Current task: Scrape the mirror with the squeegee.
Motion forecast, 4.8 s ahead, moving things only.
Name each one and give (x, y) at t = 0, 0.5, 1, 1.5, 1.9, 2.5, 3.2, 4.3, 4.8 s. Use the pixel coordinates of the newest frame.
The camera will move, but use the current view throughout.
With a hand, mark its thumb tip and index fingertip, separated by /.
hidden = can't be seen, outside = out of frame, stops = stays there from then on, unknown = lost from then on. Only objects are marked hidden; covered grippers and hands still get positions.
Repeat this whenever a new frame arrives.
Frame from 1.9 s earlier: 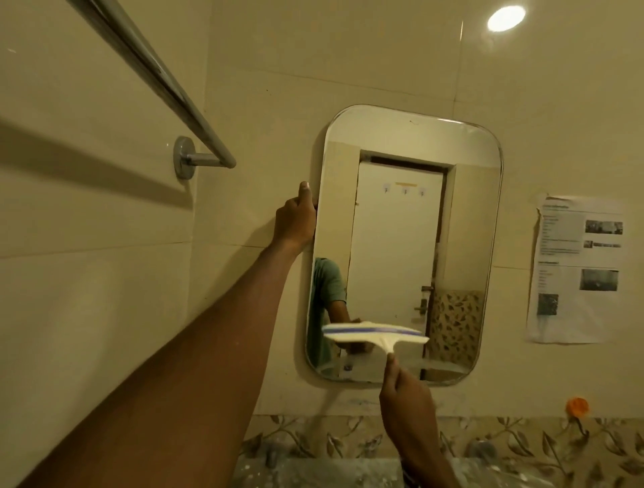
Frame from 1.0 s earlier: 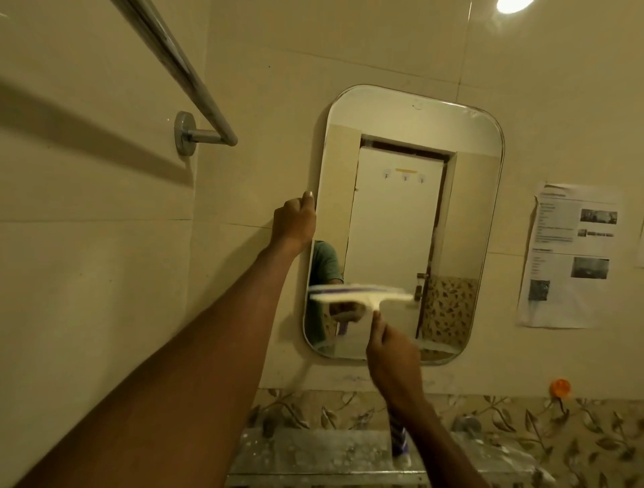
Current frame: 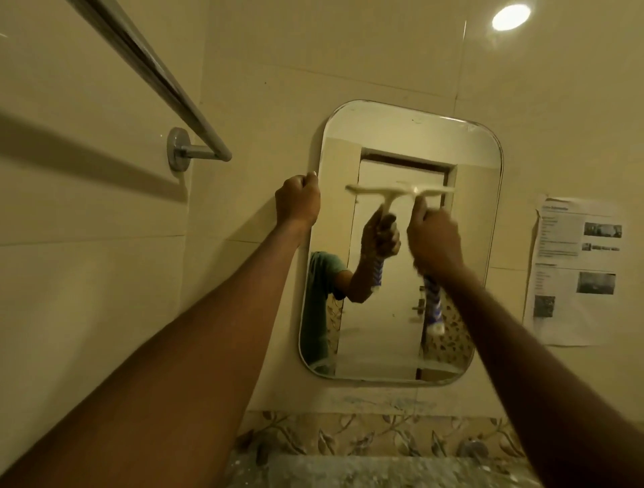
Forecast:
white squeegee with blue striped handle: (421, 214) (442, 224) (441, 240) (415, 130) (490, 179) (494, 142) (450, 139) (492, 168) (452, 302)
left hand: (309, 171)/(316, 196) (310, 176)/(316, 202) (311, 154)/(314, 179) (318, 128)/(321, 150) (317, 127)/(319, 150) (312, 125)/(317, 151) (306, 116)/(319, 149) (310, 130)/(317, 157) (308, 159)/(318, 185)
right hand: (418, 195)/(406, 230) (439, 206)/(427, 241) (436, 227)/(424, 265) (413, 114)/(418, 152) (492, 163)/(478, 199) (498, 124)/(482, 141) (445, 119)/(436, 143) (485, 142)/(478, 174) (449, 292)/(436, 320)

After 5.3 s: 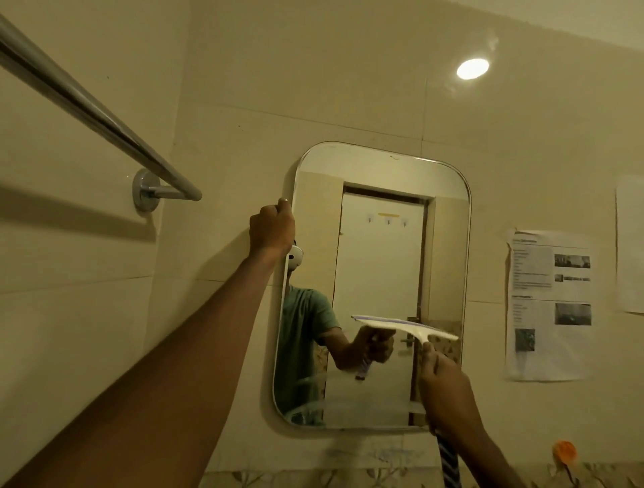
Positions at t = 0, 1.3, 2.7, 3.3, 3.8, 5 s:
white squeegee with blue striped handle: (428, 352) (385, 367) (460, 326) (411, 340) (377, 353) (426, 387)
left hand: (281, 197)/(291, 222) (273, 231)/(281, 246) (272, 263)/(285, 285) (272, 265)/(284, 285) (274, 268)/(288, 289) (272, 283)/(284, 300)
right hand: (428, 345)/(413, 368) (383, 357)/(372, 387) (456, 311)/(443, 343) (410, 329)/(399, 365) (376, 342)/(362, 379) (425, 378)/(412, 407)

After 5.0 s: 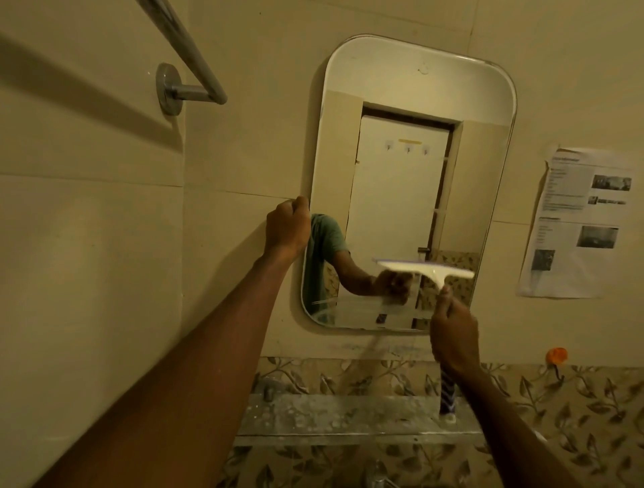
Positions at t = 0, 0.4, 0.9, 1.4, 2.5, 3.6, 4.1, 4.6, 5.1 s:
white squeegee with blue striped handle: (444, 295) (467, 297) (407, 254) (393, 283) (341, 329) (362, 329) (395, 340) (414, 341) (366, 332)
left hand: (300, 196)/(312, 214) (301, 197)/(313, 213) (299, 195)/(312, 212) (299, 196)/(314, 216) (297, 224)/(309, 245) (298, 232)/(307, 249) (297, 235)/(307, 252) (293, 239)/(308, 254) (297, 236)/(314, 252)
right hand: (445, 286)/(429, 311) (467, 288)/(449, 314) (408, 243)/(395, 275) (394, 272)/(382, 304) (333, 332)/(343, 323) (361, 321)/(373, 341) (397, 331)/(406, 349) (421, 325)/(426, 351) (372, 316)/(380, 341)

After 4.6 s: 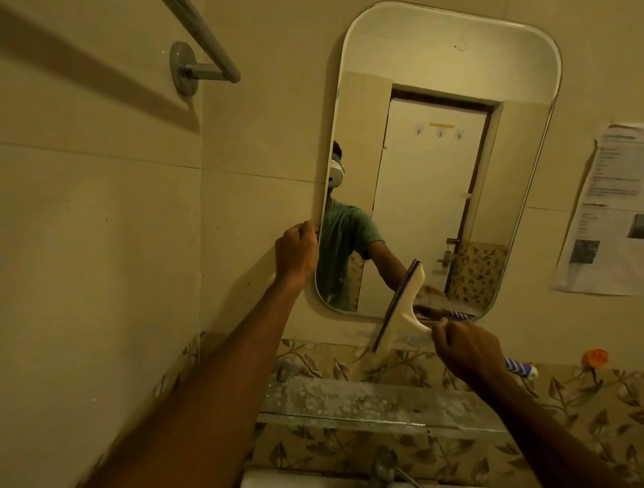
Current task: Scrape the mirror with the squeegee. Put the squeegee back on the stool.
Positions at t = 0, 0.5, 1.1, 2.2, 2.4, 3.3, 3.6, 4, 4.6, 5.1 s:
white squeegee with blue striped handle: (431, 332) (379, 320) (402, 321) (359, 330) (377, 328) (393, 332) (418, 332) (497, 357) (585, 402) outside
left hand: (306, 222)/(322, 238) (310, 219)/(327, 236) (308, 224)/(326, 240) (312, 234)/(320, 248) (311, 231)/(319, 248) (312, 259)/(314, 262) (311, 258)/(311, 259) (312, 259)/(308, 259) (431, 334)/(412, 313) outside
right hand: (439, 316)/(443, 343) (386, 304)/(394, 330) (408, 307)/(414, 330) (363, 314)/(376, 343) (384, 311)/(393, 340) (399, 315)/(406, 342) (420, 317)/(427, 339) (504, 343)/(510, 363) (595, 393)/(588, 425) outside

